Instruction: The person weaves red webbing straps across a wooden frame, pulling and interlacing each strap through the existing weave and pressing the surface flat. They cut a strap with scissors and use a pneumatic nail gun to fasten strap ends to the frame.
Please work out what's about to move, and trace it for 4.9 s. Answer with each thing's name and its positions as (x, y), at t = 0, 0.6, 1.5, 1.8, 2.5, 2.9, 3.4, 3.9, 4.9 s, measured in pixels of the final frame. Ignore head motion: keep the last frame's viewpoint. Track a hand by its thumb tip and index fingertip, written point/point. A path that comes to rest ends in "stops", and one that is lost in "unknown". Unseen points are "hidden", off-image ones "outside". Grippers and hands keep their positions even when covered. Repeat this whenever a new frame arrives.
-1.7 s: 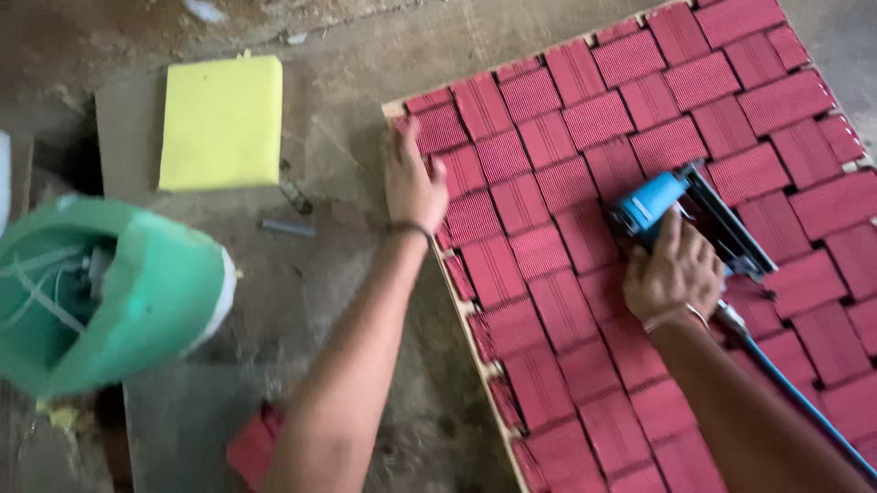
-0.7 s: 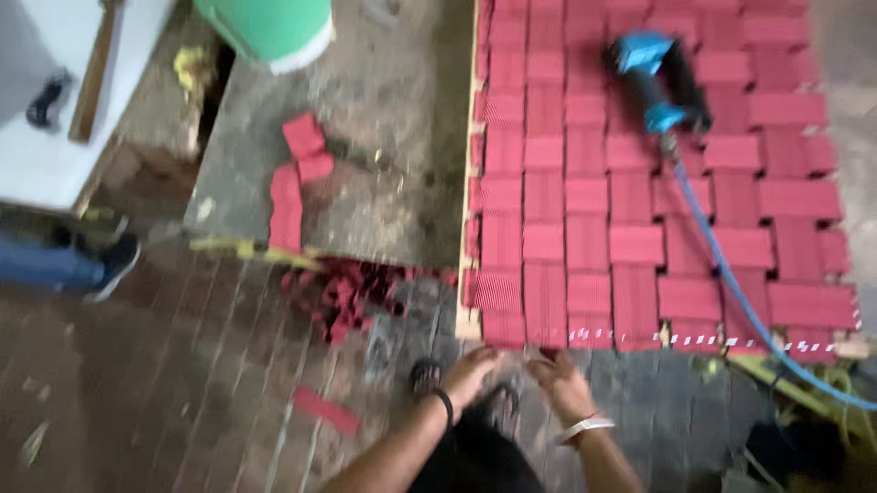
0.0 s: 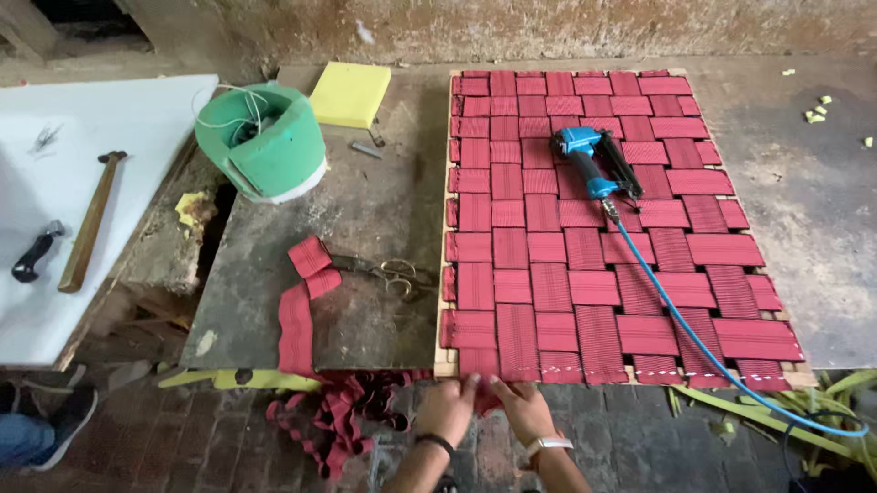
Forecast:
left hand: (475, 376)/(464, 395) (451, 372)/(446, 407) (478, 358)/(487, 371) (483, 391)/(474, 405) (478, 407)/(474, 415) (466, 432)/(479, 409) (482, 359)/(496, 369) (485, 357)/(491, 373) (477, 377)/(466, 367)
right hand: (496, 375)/(494, 383) (491, 372)/(494, 393) (504, 420)/(508, 399) (503, 359)/(491, 314) (523, 394)/(529, 391) (489, 364)/(487, 389) (483, 410)/(476, 421) (504, 408)/(509, 363) (497, 361)/(475, 314)

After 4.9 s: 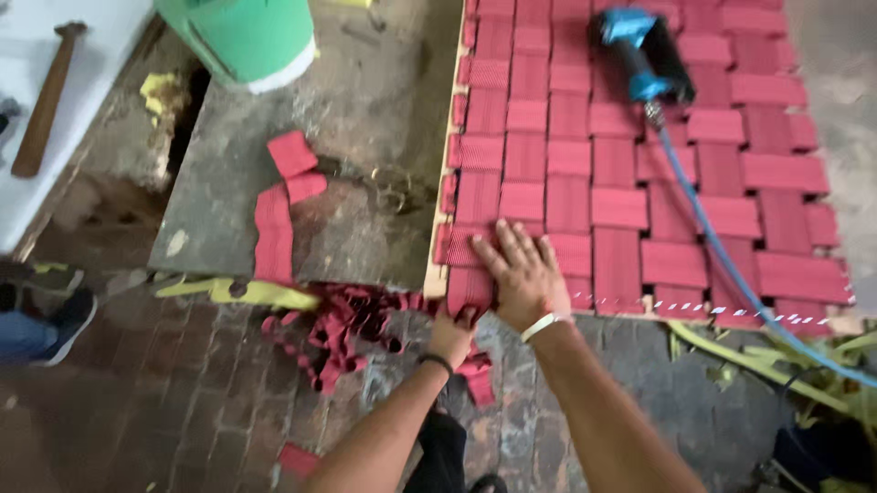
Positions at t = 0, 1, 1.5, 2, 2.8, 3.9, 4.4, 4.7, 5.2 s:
blue pneumatic nail gun with hose: (639, 55) (627, 29) (599, 161) (543, 339) (523, 353) (700, 263) (719, 226) stops
red webbing strap: (469, 301) (460, 318) (463, 307) (495, 316) (499, 315) (478, 296) stops
left hand: (475, 309)/(464, 298) (468, 334)/(465, 329) (479, 322)/(471, 320) (508, 330)/(488, 342) (513, 326)/(500, 337) (478, 281)/(476, 278) (600, 186)/(564, 116) (588, 202)/(556, 139) (587, 195)/(559, 131)
right hand: (500, 291)/(479, 238) (591, 118)/(620, 64) (593, 211)/(623, 160) (538, 367)/(547, 380) (517, 375)/(522, 370) (681, 301)/(705, 262) (628, 213)/(639, 140) (588, 226)/(583, 143) (590, 220)/(584, 138)

